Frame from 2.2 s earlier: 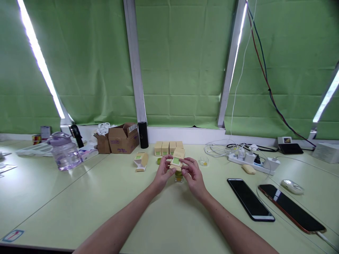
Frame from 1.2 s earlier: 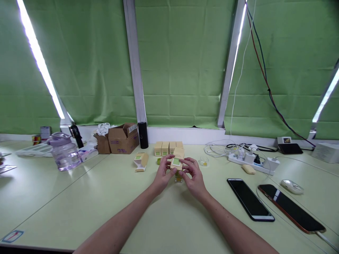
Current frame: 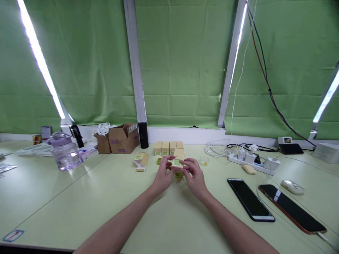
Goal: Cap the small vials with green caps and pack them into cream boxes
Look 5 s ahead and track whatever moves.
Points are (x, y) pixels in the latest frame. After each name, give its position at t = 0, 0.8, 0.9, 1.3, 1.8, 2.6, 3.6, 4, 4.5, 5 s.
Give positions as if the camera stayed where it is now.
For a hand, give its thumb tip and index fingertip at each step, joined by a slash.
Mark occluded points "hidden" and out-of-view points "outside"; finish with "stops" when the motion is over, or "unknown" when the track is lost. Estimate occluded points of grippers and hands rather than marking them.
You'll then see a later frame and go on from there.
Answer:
cream box with green label: (178, 159) (179, 155) (177, 156) (169, 156) (168, 159) (177, 173) (178, 176) (178, 175) (179, 179) (180, 180)
small vial with green cap: (179, 177) (179, 177) (179, 177) (179, 177) (180, 174) (187, 171) (188, 170) (189, 165) (182, 163) (182, 166)
left hand: (177, 166)/(175, 159) (177, 166)/(174, 154) (176, 164)/(174, 155) (174, 162)/(168, 154) (170, 164)/(166, 156) (174, 172)/(172, 162) (170, 169)/(174, 162) (170, 171)/(174, 162) stops
right hand: (182, 168)/(180, 162) (180, 173)/(177, 161) (180, 175)/(176, 161) (178, 178)/(174, 163) (182, 179)/(177, 167) (190, 175)/(188, 168) (190, 174)/(188, 168) (190, 168)/(190, 161) (185, 167)/(184, 158) (185, 170)/(182, 162)

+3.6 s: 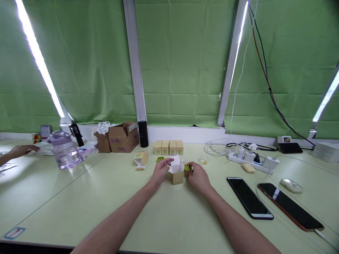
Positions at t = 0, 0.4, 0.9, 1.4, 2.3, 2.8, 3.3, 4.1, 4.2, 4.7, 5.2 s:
small vial with green cap: (188, 169) (189, 164) (182, 162) (182, 165) (179, 172) stops
left hand: (170, 168)/(174, 161) (169, 170)/(174, 161) (171, 171)/(175, 162) (170, 172)/(176, 162) (171, 172)/(177, 162) (171, 172)/(177, 163) (172, 171)/(177, 162) (173, 170)/(177, 163) (175, 169)/(177, 162) (179, 169)/(176, 164) (179, 170)/(175, 165)
right hand: (190, 173)/(187, 167) (190, 167)/(189, 160) (184, 166)/(184, 156) (185, 169)/(182, 161) (182, 172)/(179, 171) (182, 171)/(179, 172) (182, 170)/(180, 172) (190, 165)/(187, 163) (189, 166)/(187, 163) (187, 166)/(187, 162) (188, 168)/(187, 162)

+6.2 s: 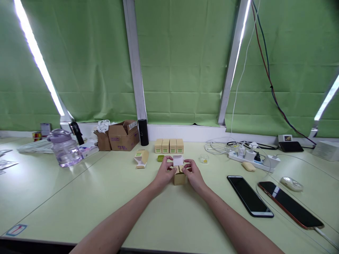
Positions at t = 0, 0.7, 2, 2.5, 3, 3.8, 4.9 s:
left hand: (179, 168)/(173, 161) (179, 168)/(174, 163) (175, 168)/(176, 166) (178, 165)/(177, 166) (179, 167)/(178, 166) (178, 170)/(178, 167) (174, 166)/(173, 163)
right hand: (182, 168)/(184, 162) (182, 169)/(183, 163) (184, 170)/(183, 168) (184, 172)/(182, 170) (183, 171)/(183, 173) (183, 171)/(184, 175) (190, 175)/(183, 160)

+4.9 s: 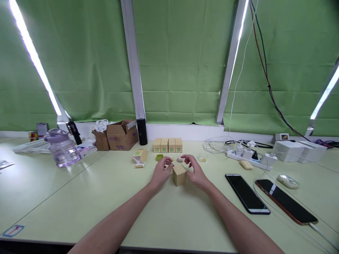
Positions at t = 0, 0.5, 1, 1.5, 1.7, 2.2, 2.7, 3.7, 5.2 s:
cream box with green label: (179, 175) (180, 171) (181, 171) (189, 149) (187, 149) (186, 147) (184, 144) stops
green square cap: (159, 157) (159, 157) (159, 157) (159, 157) (159, 157) (159, 157) (159, 157) (159, 157) (179, 164)
left hand: (172, 165)/(172, 163) (170, 166)/(171, 163) (168, 166)/(171, 163) (168, 166)/(170, 162) (168, 165)/(170, 163) (169, 166)/(171, 163) (170, 167)/(172, 164) (158, 161)/(159, 154) (177, 171)/(179, 159)
right hand: (188, 174)/(182, 160) (190, 175)/(184, 167) (184, 176)/(181, 161) (193, 153)/(190, 144) (191, 151)/(189, 144) (187, 152)/(186, 148) (182, 146)/(184, 144) (179, 168)/(173, 164) (182, 170)/(181, 161)

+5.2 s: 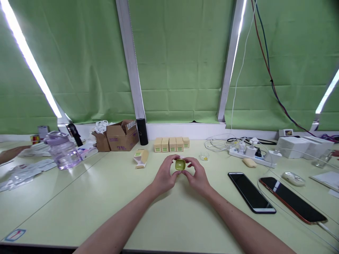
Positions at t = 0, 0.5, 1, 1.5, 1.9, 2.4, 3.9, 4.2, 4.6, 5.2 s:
green square cap: (180, 164) (181, 164) (180, 162) (181, 163) (182, 163) (182, 165) (174, 159) (174, 160) (174, 159) (176, 162)
small gold insert: hidden (177, 176) (177, 176) (177, 176) (177, 176) (177, 176) (177, 176) (180, 182) (182, 176) (186, 165)
left hand: (178, 171)/(180, 159) (176, 169)/(178, 160) (176, 164)/(176, 158) (175, 162)/(177, 163) (175, 167)/(178, 159) (175, 167)/(179, 158) (175, 166)/(172, 154) (175, 165)/(172, 155) (175, 165)/(173, 154) (176, 167)/(175, 157)
right hand: (184, 170)/(182, 160) (184, 168)/(184, 158) (183, 168)/(183, 155) (183, 169)/(182, 158) (184, 169)/(183, 160) (184, 168)/(183, 162) (186, 173)/(181, 172) (181, 184)/(176, 184) (182, 179)/(179, 179) (186, 163)/(185, 161)

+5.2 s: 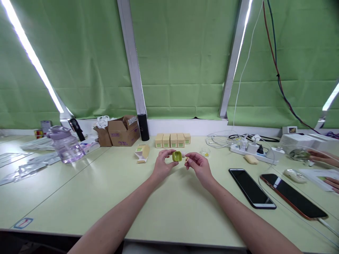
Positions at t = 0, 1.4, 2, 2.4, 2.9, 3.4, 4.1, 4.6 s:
green square cap: (177, 157) (181, 160) (181, 163) (182, 163) (182, 163) (181, 163) (182, 159) (183, 160)
left hand: (177, 162)/(176, 152) (181, 167)/(181, 155) (183, 169)/(184, 157) (184, 170)/(184, 158) (184, 171)/(184, 159) (183, 170)/(184, 158) (183, 166)/(181, 152) (181, 159)/(181, 160)
right hand: (187, 158)/(186, 157) (187, 161)/(185, 160) (188, 162)/(184, 162) (188, 163)/(184, 164) (187, 164)/(185, 167) (186, 164)/(183, 166) (188, 165)/(183, 152) (187, 165)/(183, 155)

